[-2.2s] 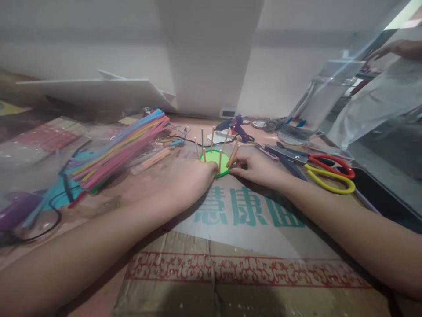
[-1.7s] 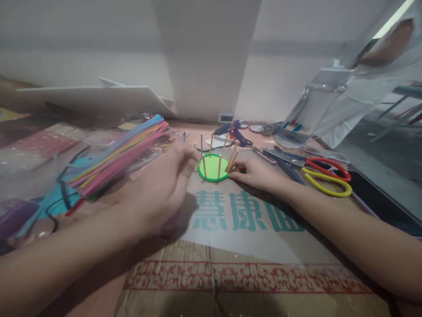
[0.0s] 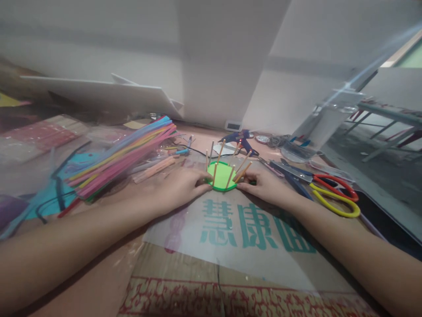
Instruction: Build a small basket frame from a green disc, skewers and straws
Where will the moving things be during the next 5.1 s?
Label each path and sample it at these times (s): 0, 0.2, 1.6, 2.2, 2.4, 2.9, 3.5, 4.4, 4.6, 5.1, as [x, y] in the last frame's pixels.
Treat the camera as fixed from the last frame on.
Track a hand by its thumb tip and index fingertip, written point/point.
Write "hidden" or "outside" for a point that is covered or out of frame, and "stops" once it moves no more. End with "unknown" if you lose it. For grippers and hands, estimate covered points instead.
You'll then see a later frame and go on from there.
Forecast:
green disc with upright wooden skewers: [222, 176] [221, 176] [218, 168] [218, 167] [219, 171] [219, 175] stops
green pipe cleaner: [224, 189] [224, 190] [224, 181] [227, 182] [226, 189] [224, 195] [218, 191] [220, 195] stops
right hand: [236, 185]/[232, 183] [236, 185]/[232, 183] [235, 181]/[235, 179] [238, 163]/[230, 152] [236, 168]/[230, 156] [238, 195]/[248, 195] [230, 201]/[220, 190] [230, 209]/[233, 209] [231, 207]/[236, 210] [258, 152]/[257, 141]

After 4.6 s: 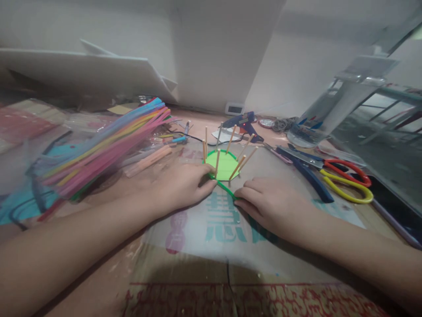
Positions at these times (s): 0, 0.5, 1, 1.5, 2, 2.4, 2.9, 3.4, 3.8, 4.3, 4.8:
blue hot glue gun: [243, 122] [243, 122] [272, 117] [320, 109] [283, 188] [277, 193] stops
right hand: [238, 200]/[243, 202] [266, 137]/[264, 125] unknown

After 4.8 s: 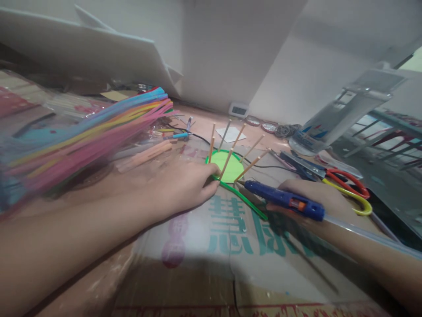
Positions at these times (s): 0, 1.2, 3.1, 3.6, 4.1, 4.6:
blue hot glue gun: [285, 199] [249, 122] stops
right hand: [269, 207]/[279, 204] [246, 133]/[249, 134] [367, 157]/[333, 154] [252, 194]/[254, 197] [249, 181]/[247, 184] [246, 175]/[244, 173]

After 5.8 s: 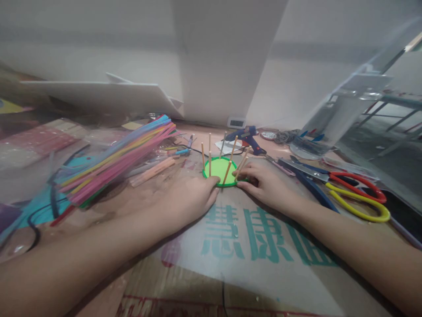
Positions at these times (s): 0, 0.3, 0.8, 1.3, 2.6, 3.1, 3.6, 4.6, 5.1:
left hand: [216, 189]/[215, 187] [217, 187]/[215, 188] [218, 186]/[212, 190] [205, 185]/[204, 183] [217, 183]/[209, 180] [217, 183]/[208, 180] [216, 183]/[209, 180] [213, 185]/[212, 176] [213, 184]/[212, 176]
right hand: [237, 183]/[233, 179] [237, 182]/[232, 179] [234, 184]/[232, 179] [235, 181]/[230, 178] [232, 182]/[229, 178] [229, 184]/[230, 178] [228, 183]/[231, 178] unknown

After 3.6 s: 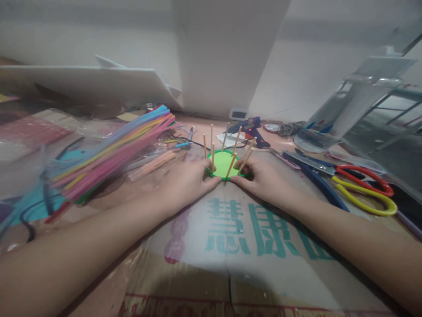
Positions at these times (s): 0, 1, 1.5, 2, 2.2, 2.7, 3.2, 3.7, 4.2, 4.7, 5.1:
left hand: [219, 177]/[212, 174] [216, 179]/[215, 170] [216, 178]/[214, 170] [214, 179]/[215, 170] [213, 177]/[211, 172] [216, 176]/[211, 172] [212, 178]/[210, 172] [215, 177]/[211, 172] [209, 177]/[210, 172] [217, 176]/[211, 172] [218, 178]/[211, 173]

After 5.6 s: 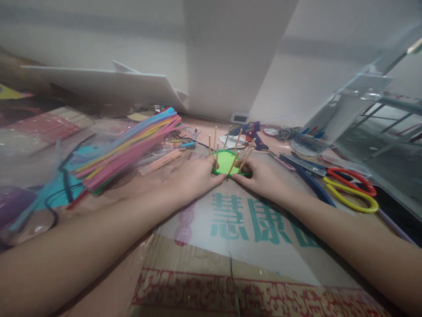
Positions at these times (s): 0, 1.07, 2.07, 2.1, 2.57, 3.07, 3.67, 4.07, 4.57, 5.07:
green pipe cleaner: [228, 176] [231, 183] stops
blue hot glue gun: [251, 130] [251, 130] [248, 129] [248, 129] [317, 133] [285, 190] [276, 192] stops
left hand: [224, 174]/[216, 168] [209, 173]/[209, 171] [217, 180]/[222, 176] stops
right hand: [233, 175]/[233, 171] [243, 176]/[241, 182] [243, 141]/[248, 142] [243, 141]/[248, 142] [292, 149]/[289, 148] [270, 203]/[273, 195] [263, 202]/[273, 198] stops

